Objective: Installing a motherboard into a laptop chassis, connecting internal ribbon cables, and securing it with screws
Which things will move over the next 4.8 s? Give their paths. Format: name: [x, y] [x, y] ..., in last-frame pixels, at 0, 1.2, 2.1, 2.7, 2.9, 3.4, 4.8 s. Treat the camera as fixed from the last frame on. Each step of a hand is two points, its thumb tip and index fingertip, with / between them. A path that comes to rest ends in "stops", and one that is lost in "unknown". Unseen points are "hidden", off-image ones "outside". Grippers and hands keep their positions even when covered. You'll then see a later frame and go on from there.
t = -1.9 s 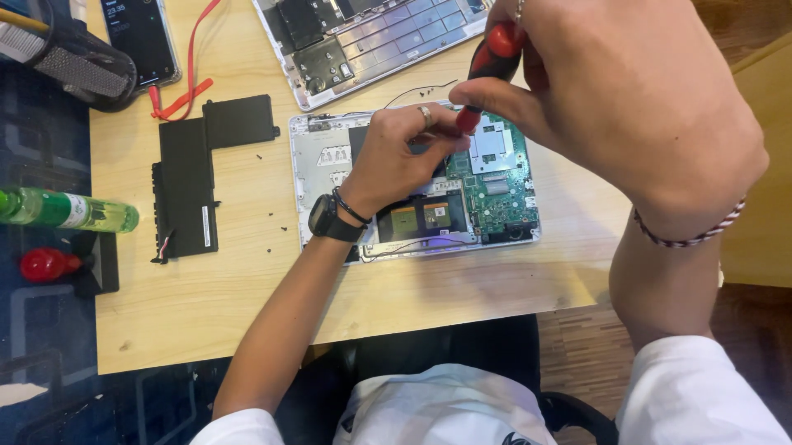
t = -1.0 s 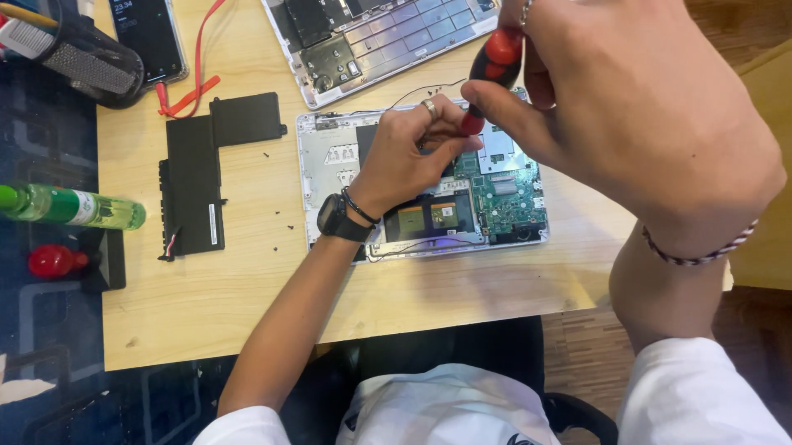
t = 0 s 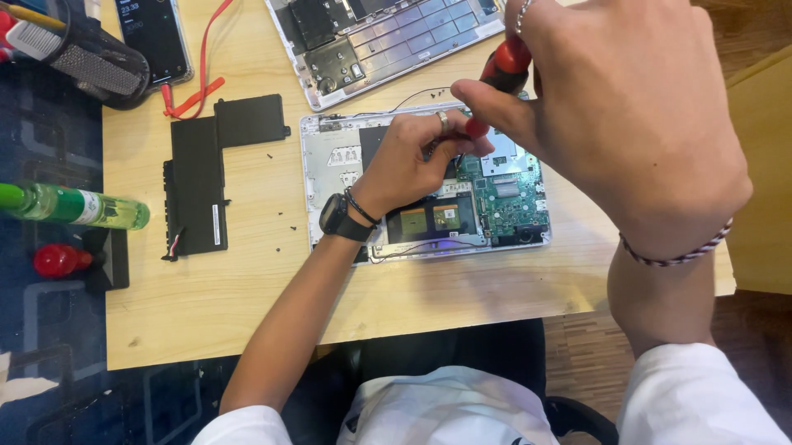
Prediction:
red and black screwdriver: [500, 79] [496, 86] [368, 37] [366, 29] [367, 31] [371, 34] [356, 28]
left hand: [463, 139]/[479, 144] [452, 137]/[474, 154] [393, 78]/[410, 75] [382, 72]/[402, 66] [383, 74]/[405, 65] [386, 77]/[408, 68] [374, 68]/[393, 58]
right hand: [469, 87]/[548, 73] [459, 108]/[520, 84] [518, 19]/[528, 31] [457, 80]/[450, 89] [452, 81]/[449, 89] [466, 76]/[456, 86] [430, 93]/[426, 97]

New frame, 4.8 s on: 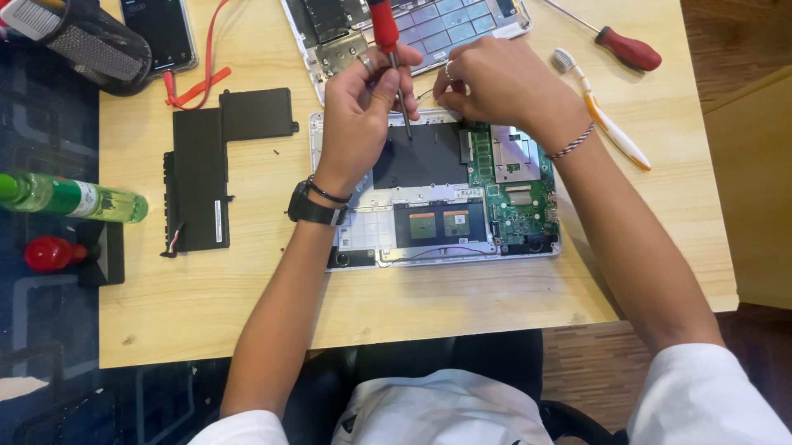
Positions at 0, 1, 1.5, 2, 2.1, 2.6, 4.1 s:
red and black screwdriver: [384, 25] [407, 37] [416, 54] [429, 68] [430, 70] [433, 77] [430, 123]
tiny black screw: hidden hidden [513, 140] [503, 238] [503, 240] [495, 245] [514, 220]
left hand: [399, 68]/[420, 59] [416, 82]/[434, 76] [422, 84]/[445, 76] [432, 92]/[457, 87] [433, 92]/[457, 87] [434, 94]/[458, 92] [432, 93]/[452, 92]
right hand: [448, 95]/[443, 98] [427, 84]/[450, 81] [518, 137]/[527, 141] [512, 236]/[513, 238] [511, 238]/[515, 241] [505, 244]/[508, 247] [519, 218]/[530, 219]

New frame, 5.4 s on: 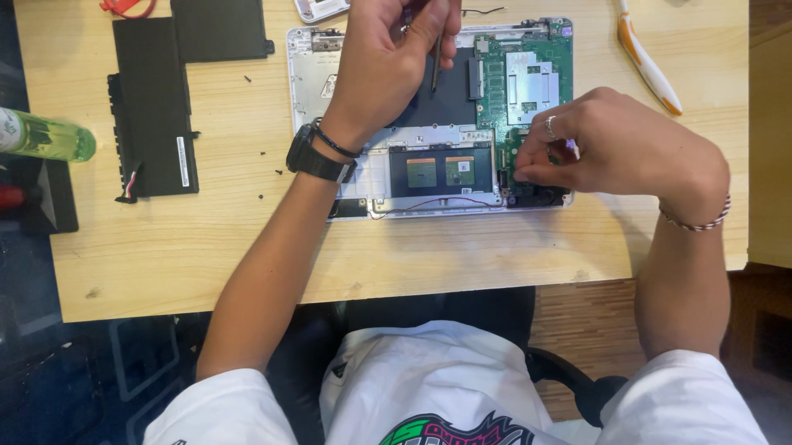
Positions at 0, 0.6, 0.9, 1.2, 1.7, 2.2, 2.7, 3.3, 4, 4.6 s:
red and black screwdriver: [438, 52] [437, 63] [437, 65] [437, 63] [438, 64] [440, 67] [440, 71] [443, 63] [445, 15] [444, 22]
tiny black screw: [516, 177] [531, 163] [544, 153] [506, 189] [500, 196] [498, 199] [514, 184] [536, 162] [568, 179] [561, 179]
left hand: outside/[453, 25] [450, 3]/[474, 3] [449, 3]/[476, 2] [450, 5]/[474, 9] [450, 8]/[472, 13] [453, 10]/[459, 31] [455, 13]/[460, 35] [457, 6]/[458, 33] [451, 0]/[475, 1] [448, 5]/[475, 3]
right hand: [522, 176]/[534, 178] [541, 164]/[547, 162] [555, 158]/[562, 153] [517, 187]/[523, 188] [509, 198]/[511, 198] [511, 200]/[508, 200] [524, 183]/[526, 185] [549, 163]/[554, 163] [576, 177]/[581, 171] [574, 177]/[569, 170]

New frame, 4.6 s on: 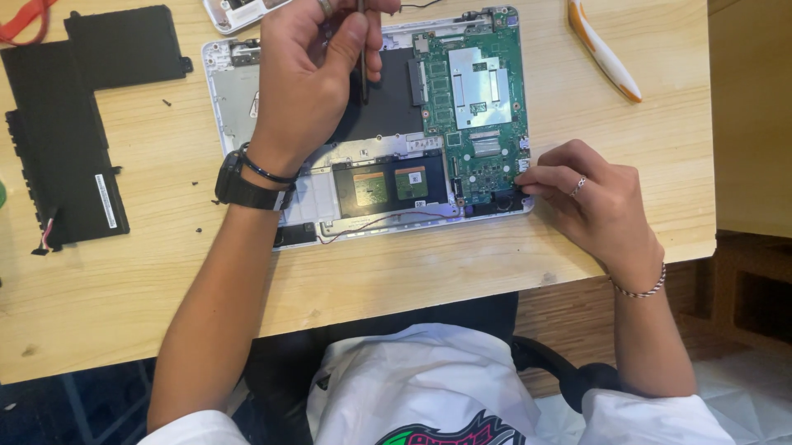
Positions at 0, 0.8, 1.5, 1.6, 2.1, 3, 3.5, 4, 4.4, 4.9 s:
red and black screwdriver: [361, 31] outside [738, 209] [729, 196] [723, 190] [683, 176] [680, 127] [662, 132] [651, 152] [656, 159]
left hand: [362, 12]/[394, 8] [395, 31]/[423, 20] [534, 204]/[562, 199] [525, 197]/[556, 197] [473, 185]/[547, 195] [543, 199]/[561, 191] [539, 183]/[546, 203] [533, 183]/[551, 197] [544, 189]/[544, 194] [549, 197]/[541, 194]
right hand: [531, 180]/[524, 175] [579, 162]/[565, 157] [757, 234]/outside [748, 217]/[787, 157] [737, 200]/[775, 154] [619, 207]/[698, 156] [605, 173]/[747, 68] [609, 195]/[710, 127] [651, 207]/[679, 109] [630, 215]/[727, 126]

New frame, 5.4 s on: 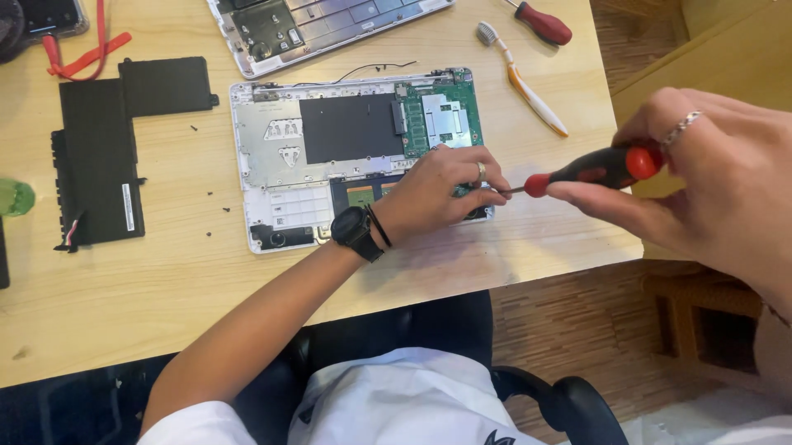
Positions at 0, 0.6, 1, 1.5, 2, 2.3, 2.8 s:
red and black screwdriver: [584, 172] [562, 149] [564, 167] [568, 158] [568, 150] [556, 163] [569, 167]
left hand: [507, 202]/[507, 199] [504, 196]/[505, 201] [508, 205]/[503, 196] [505, 202]/[505, 196] [508, 204]/[496, 188] [498, 193]/[496, 193] [494, 187]/[499, 192]
right hand: [553, 195]/[636, 142] [551, 178]/[595, 119] [556, 188]/[609, 142] [553, 184]/[589, 130] [535, 179]/[622, 119] [570, 177]/[573, 130] [550, 189]/[622, 149]

